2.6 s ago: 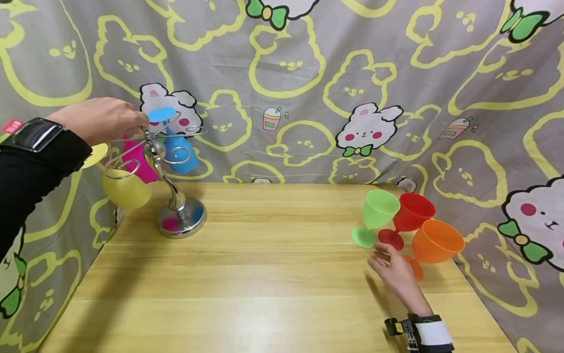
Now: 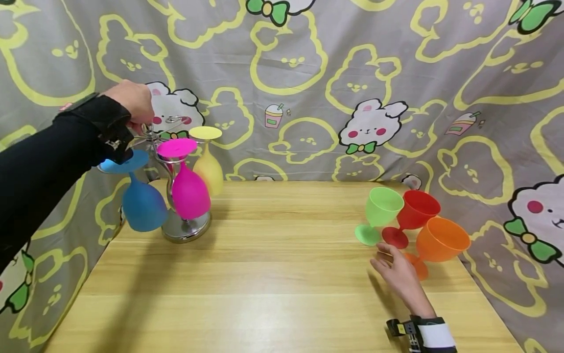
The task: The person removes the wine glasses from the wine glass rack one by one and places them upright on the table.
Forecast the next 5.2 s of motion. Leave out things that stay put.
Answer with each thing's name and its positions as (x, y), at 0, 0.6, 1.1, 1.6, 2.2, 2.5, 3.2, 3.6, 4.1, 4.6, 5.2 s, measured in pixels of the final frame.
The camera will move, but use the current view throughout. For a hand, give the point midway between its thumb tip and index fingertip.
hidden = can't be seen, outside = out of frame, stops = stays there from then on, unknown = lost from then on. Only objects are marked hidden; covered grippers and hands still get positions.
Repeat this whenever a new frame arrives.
blue plastic wine glass: (140, 198) (140, 198) (140, 198) (140, 198) (140, 198) (167, 202) (164, 203) (158, 201) (147, 196) (158, 185) (167, 201)
left hand: (149, 121) (157, 118) (161, 123) (154, 122) (159, 154) (167, 169) (149, 167) (135, 166) (118, 169) (149, 149) (172, 164)

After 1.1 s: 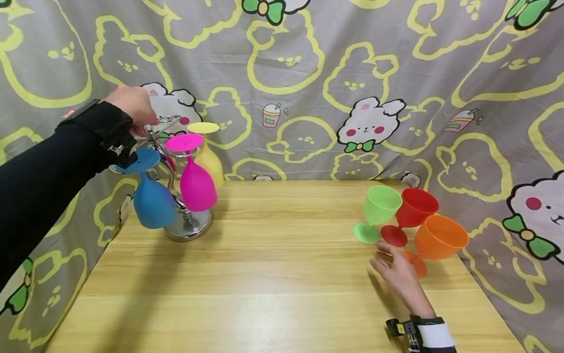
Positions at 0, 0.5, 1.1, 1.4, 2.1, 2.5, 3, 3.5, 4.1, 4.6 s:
blue plastic wine glass: (152, 195) (152, 195) (152, 195) (157, 200) (153, 201) (148, 200) (138, 196) (152, 184) (167, 200) (212, 214)
left hand: (157, 124) (149, 122) (155, 154) (163, 170) (145, 168) (131, 167) (113, 169) (145, 150) (168, 165) (183, 173)
right hand: (381, 252) (381, 254) (376, 257) (375, 257) (375, 256) (373, 255) (373, 255) (374, 254) (372, 254) (369, 254)

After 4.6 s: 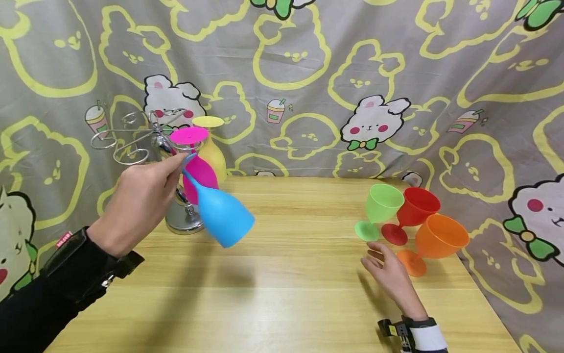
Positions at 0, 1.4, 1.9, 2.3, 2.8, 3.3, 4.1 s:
blue plastic wine glass: (218, 208) (266, 221) (280, 228) (287, 228) (288, 230) (293, 227) (355, 226)
left hand: (190, 167) (255, 238) (275, 249) (282, 249) (280, 249) (277, 246) (252, 241)
right hand: (371, 252) (335, 244) (305, 247) (294, 246) (291, 244) (296, 242) (352, 237)

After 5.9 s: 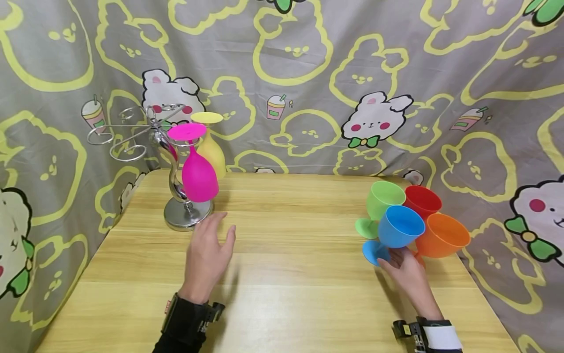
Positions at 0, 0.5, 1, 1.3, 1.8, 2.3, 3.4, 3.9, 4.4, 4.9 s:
pink plastic wine glass: (197, 170) (197, 170) (197, 170) (207, 176) (209, 181) (195, 177) (238, 170) (278, 163) (252, 191) (271, 226)
left hand: (236, 221) (208, 166) (208, 137) (205, 143) (207, 144) (190, 140) (229, 126) (243, 148) (247, 207) (272, 243)
right hand: (391, 252) (386, 265) (375, 267) (373, 266) unknown

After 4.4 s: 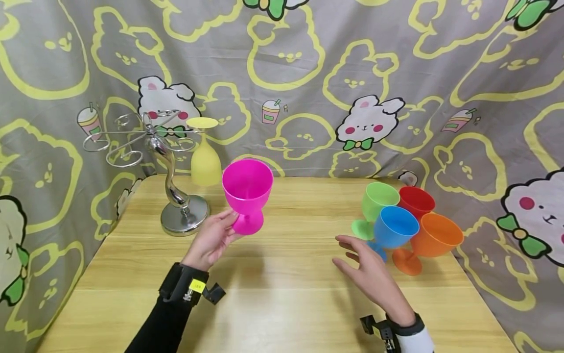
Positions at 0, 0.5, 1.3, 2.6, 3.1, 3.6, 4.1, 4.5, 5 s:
pink plastic wine glass: (248, 194) (267, 229) (293, 239) (302, 230) (323, 220) (338, 214) (341, 213) stops
left hand: (243, 210) (268, 245) (288, 255) (274, 246) (262, 243) (262, 246) (265, 249) stops
right hand: (341, 250) (311, 251) (295, 255) (302, 246) (320, 236) (336, 228) (340, 226) (343, 225) (344, 223)

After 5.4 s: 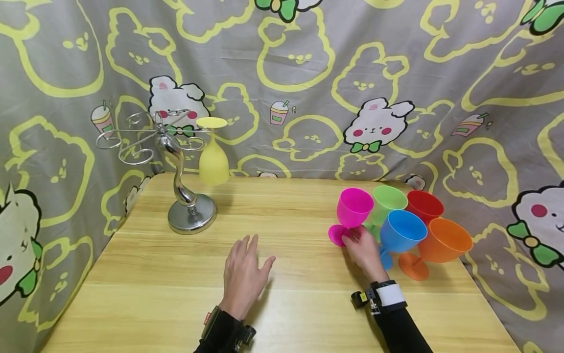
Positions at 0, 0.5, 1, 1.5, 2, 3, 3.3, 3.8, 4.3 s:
yellow plastic wine glass: (213, 158) (213, 158) (213, 158) (222, 162) (223, 165) (224, 170) (219, 168) (213, 158) (213, 158)
left hand: (271, 248) (261, 224) (247, 148) (230, 127) (227, 125) (231, 125) (219, 121) (213, 112) (216, 108)
right hand: (353, 231) (355, 252) (346, 259) stops

